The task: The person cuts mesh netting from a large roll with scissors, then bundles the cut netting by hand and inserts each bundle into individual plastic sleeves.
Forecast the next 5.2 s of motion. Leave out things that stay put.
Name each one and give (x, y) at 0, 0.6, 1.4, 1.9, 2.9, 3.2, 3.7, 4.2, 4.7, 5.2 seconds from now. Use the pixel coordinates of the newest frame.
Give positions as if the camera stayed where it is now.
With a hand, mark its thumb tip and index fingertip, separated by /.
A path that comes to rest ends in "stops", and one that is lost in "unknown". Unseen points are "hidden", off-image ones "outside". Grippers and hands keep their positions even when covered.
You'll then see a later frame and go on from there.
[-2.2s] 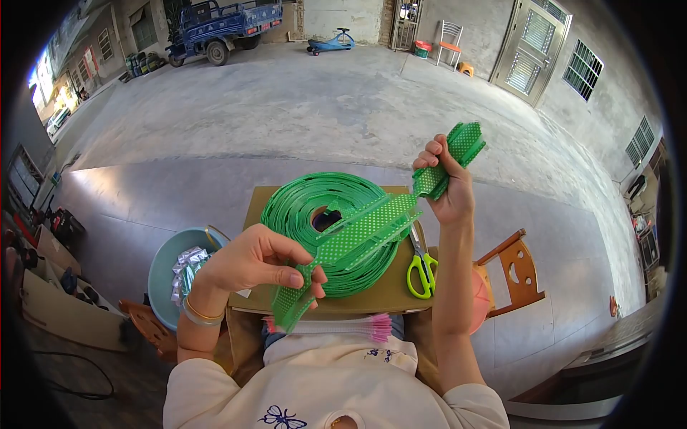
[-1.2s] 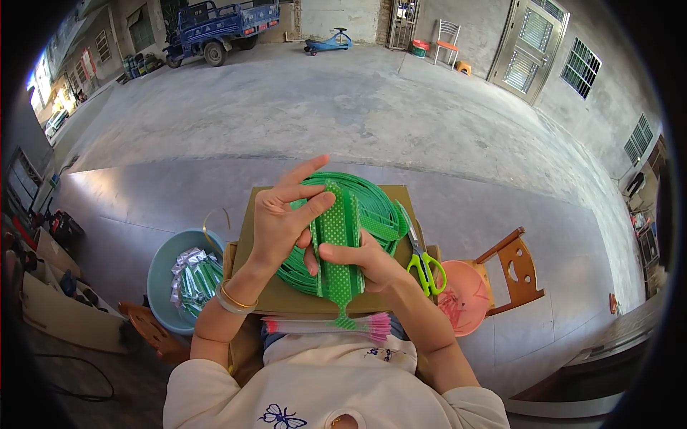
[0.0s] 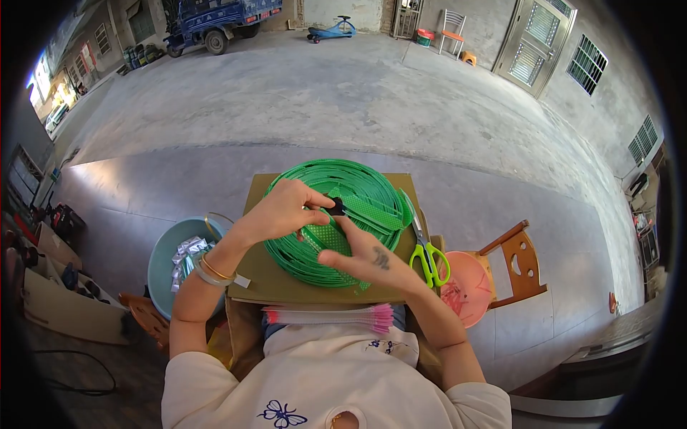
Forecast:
folded green dotted netting bundle: (328, 238) (370, 207) (370, 212) (388, 202) (335, 236) (336, 239) (390, 205) (381, 209) (337, 239) (371, 196)
clear plastic sleeve with white header: hidden hidden hidden hidden hidden hidden hidden hidden (324, 188) (349, 193)
left hand: (325, 219)/(333, 203) (320, 204)/(339, 186) (346, 236)/(346, 236) (351, 233)/(346, 219) (324, 218)/(325, 202) (321, 221)/(322, 211) (332, 296)/(337, 286) (325, 311)/(328, 308) (300, 199)/(304, 185) (315, 228)/(329, 203)
right hand: (326, 244)/(334, 221) (373, 199)/(348, 200) (381, 200)/(353, 198) (380, 199)/(365, 197) (342, 244)/(339, 248) (340, 246)/(338, 254) (388, 210)/(376, 221) (382, 212)/(368, 222) (344, 240)/(330, 237) (371, 192)/(358, 199)

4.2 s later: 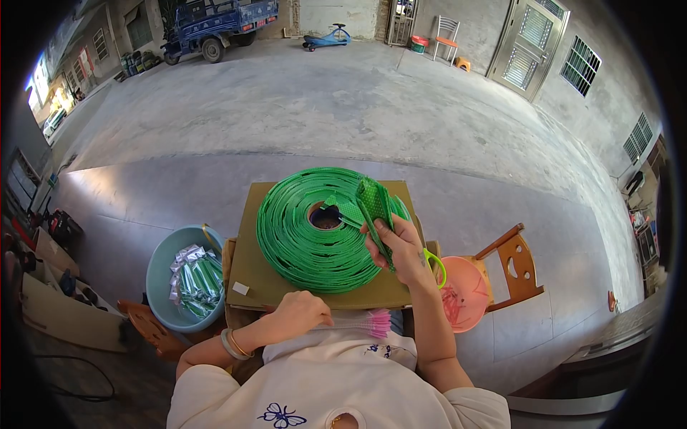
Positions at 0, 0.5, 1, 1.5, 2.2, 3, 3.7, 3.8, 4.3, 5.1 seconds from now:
folded green dotted netting bundle: (377, 216) (334, 245) (367, 204) (330, 249) (336, 235) (322, 227) (310, 218) (306, 214) stops
clear plastic sleeve with white header: hidden (321, 197) (346, 200) (297, 193) (312, 202) (303, 201) (304, 211) (303, 212) (299, 214) (303, 218)
left hand: (323, 317)/(326, 313) (298, 207)/(302, 193) (313, 235)/(326, 211) (295, 206)/(294, 187) (311, 241)/(336, 232) (314, 242)/(330, 229) (325, 252)/(330, 219) (326, 253)/(328, 217) (319, 253)/(307, 222) (315, 254)/(304, 225)
right hand: (378, 219)/(364, 229) (340, 247)/(327, 244) (366, 199)/(354, 207) (331, 250)/(325, 264) (328, 238)/(322, 252) (339, 238)/(330, 244) (328, 247)/(327, 232) (320, 244)/(322, 229) (329, 257)/(329, 246) (457, 234)/(460, 237)

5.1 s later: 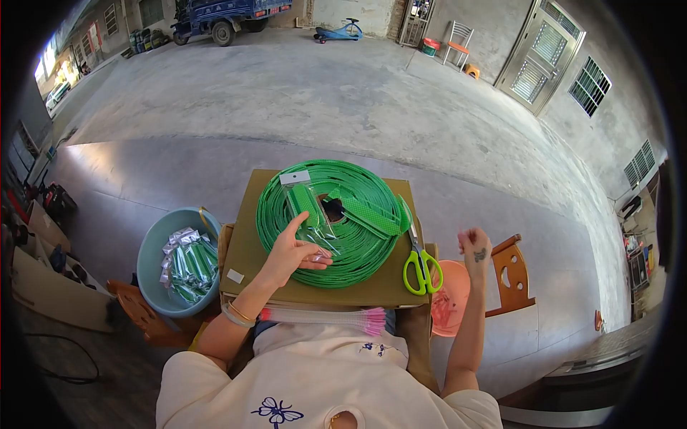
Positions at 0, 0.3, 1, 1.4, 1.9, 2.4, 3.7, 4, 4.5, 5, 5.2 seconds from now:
folded green dotted netting bundle: (307, 209) (307, 209) (309, 209) (308, 210) (308, 210) (311, 212) (324, 239) stops
clear plastic sleeve with white header: (307, 209) (307, 209) (309, 209) (308, 210) (308, 210) (311, 212) (323, 236) stops
left hand: (317, 247)/(307, 216) (321, 246)/(311, 217) (322, 247)/(313, 219) (322, 248)/(314, 218) (323, 250)/(315, 220) (323, 245)/(310, 212) (320, 274)/(317, 272) (309, 273)/(305, 273) (307, 275)/(303, 281) (309, 276)/(303, 282) (313, 280)/(306, 285)
right hand: (458, 239)/(461, 243) (433, 309)/(434, 311) (460, 279)/(457, 283) (445, 297)/(450, 297) (470, 276)/(468, 279) (471, 243)/(473, 245) (342, 273)/(345, 270) (334, 272)/(338, 278) (333, 275)/(339, 279) (340, 268)/(336, 266) (342, 260)/(335, 264)

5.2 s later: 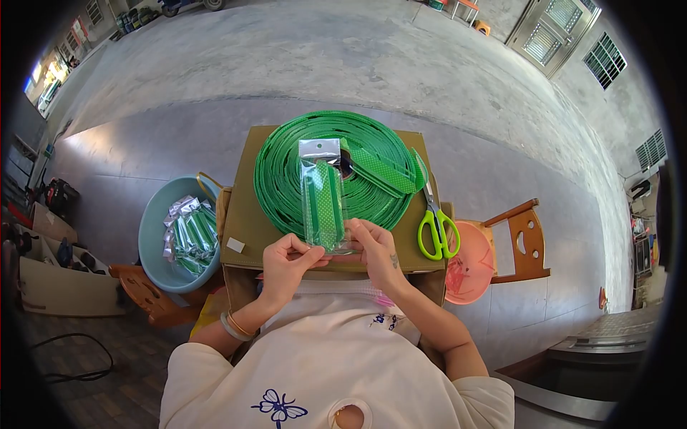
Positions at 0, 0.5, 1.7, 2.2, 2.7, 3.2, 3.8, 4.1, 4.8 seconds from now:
lime-green handled scissors: (433, 211) (433, 211) (433, 211) (433, 211) (432, 210) (432, 211) (432, 211) (438, 209) (418, 236)
long green netting strip: hidden hidden (390, 180) (269, 61) (180, 198) (216, 173) (210, 215) (219, 234) (268, 209)
left hand: (318, 248)/(311, 254) (323, 240)/(323, 245) (398, 189)/(405, 153) (231, 46)/(237, 46) (157, 199)/(145, 191) (282, 240)/(270, 233) (221, 250)/(216, 240) (297, 276)/(295, 251) (335, 125)/(336, 134)
right hand: (351, 224)/(343, 229) (345, 231)/(344, 232) (443, 201)/(443, 198) (444, 209)/(444, 207) (438, 214)/(444, 213) (431, 224)/(444, 219) (430, 230)/(443, 220) (442, 223)/(449, 216) (453, 264)/(403, 243)

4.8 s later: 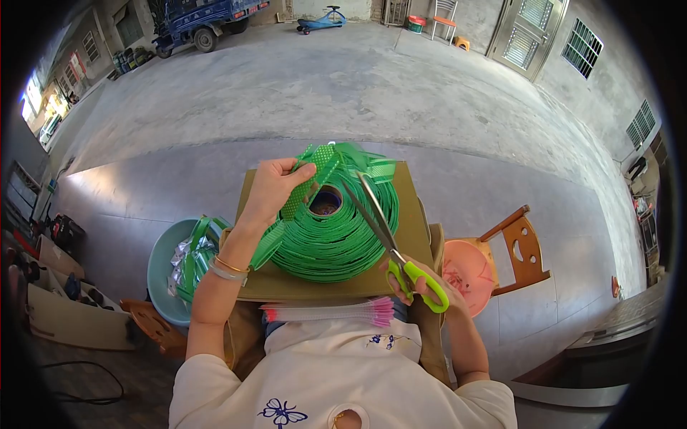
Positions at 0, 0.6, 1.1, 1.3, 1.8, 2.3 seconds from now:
lime-green handled scissors: (397, 257) (374, 249) (373, 249) (376, 251) (421, 225) (415, 247)
long green netting strip: (263, 245) (232, 266) (230, 266) (230, 267) (231, 243) (163, 182)
left hand: (314, 167)/(317, 174) (327, 209)/(328, 213) (331, 209)/(331, 214) (330, 209)/(331, 214) (260, 187)/(264, 189) (141, 94)/(154, 82)
right hand: (429, 279)/(387, 265) (391, 266)/(363, 262) (380, 269)/(365, 265) (376, 270)/(369, 267) (421, 241)/(431, 224) (392, 204)/(397, 185)

